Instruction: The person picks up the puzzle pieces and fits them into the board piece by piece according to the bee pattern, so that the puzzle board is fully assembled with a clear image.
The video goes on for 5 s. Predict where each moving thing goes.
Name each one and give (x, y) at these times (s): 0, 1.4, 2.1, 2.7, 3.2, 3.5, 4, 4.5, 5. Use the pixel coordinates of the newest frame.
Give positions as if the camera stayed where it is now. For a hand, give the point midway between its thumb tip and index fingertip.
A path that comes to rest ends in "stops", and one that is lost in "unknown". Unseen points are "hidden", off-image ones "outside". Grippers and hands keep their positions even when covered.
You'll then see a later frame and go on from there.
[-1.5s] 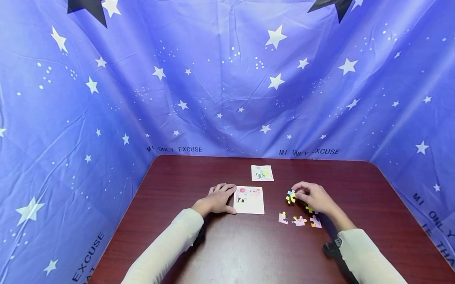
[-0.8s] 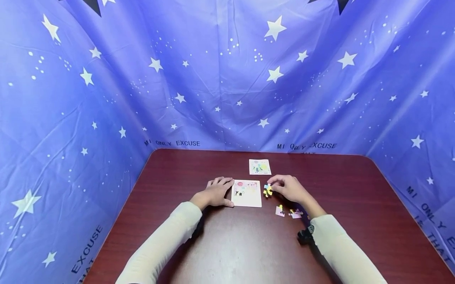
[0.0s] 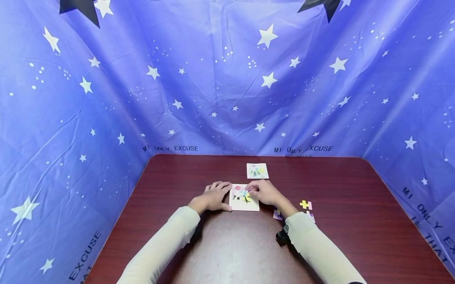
right hand: (252, 193) (246, 197) (247, 196) (272, 192) (294, 196) (304, 199) (310, 204) stops

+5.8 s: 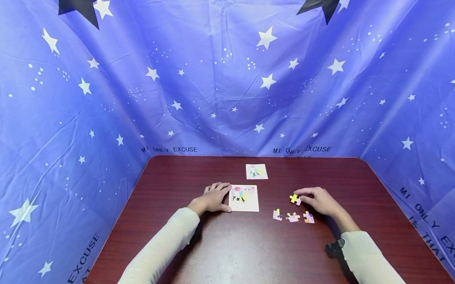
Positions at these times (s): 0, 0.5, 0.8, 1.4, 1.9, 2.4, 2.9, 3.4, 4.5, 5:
yellow and pink puzzle piece: (295, 200) (280, 197) (272, 196) (259, 196) (251, 196) stops
right hand: (301, 196) (286, 194) (278, 193) (264, 193) (256, 193) (254, 194) (253, 197) (253, 198) (264, 197) (276, 204)

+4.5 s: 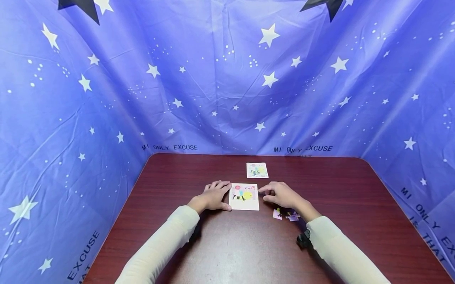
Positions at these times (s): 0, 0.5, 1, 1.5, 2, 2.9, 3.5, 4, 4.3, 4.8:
pink corner puzzle piece with yellow tab: (277, 214) (277, 214) (277, 213) (276, 213) (276, 212) (275, 209) (269, 206) (256, 202) (248, 202) (239, 201)
right hand: (265, 196) (277, 203) (280, 213) (281, 216) (281, 216) (278, 213) (272, 204) (259, 200) (250, 199) (241, 198)

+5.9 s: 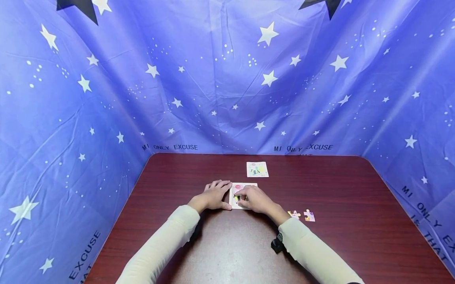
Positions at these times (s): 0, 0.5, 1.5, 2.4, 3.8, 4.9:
right hand: (239, 201) (238, 202) (247, 201) (275, 203) (297, 217) (295, 212)

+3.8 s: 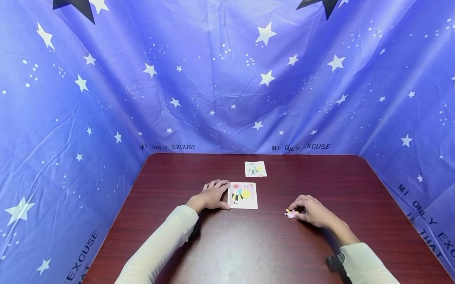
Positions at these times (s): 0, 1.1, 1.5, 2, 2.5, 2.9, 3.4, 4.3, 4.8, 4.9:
pink edge puzzle piece: (291, 214) (289, 213) (283, 208) (268, 203) (256, 200) (246, 200) (242, 201) stops
right hand: (295, 215) (293, 211) (287, 205) (273, 200) (260, 198) (250, 198) (245, 199) (243, 202) stops

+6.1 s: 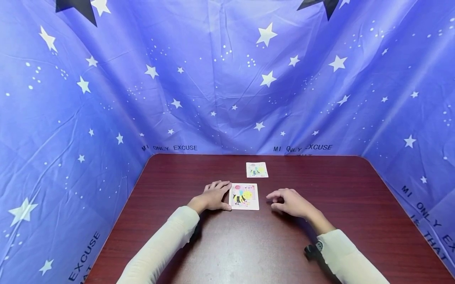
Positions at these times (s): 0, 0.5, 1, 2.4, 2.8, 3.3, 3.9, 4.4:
pink corner puzzle piece with orange patch: hidden hidden (308, 216) (301, 210) (295, 206) (282, 202) (265, 200) (255, 201)
right hand: (273, 203) (292, 210) (309, 215) (307, 208) (300, 202) (287, 197) (269, 196) (259, 197)

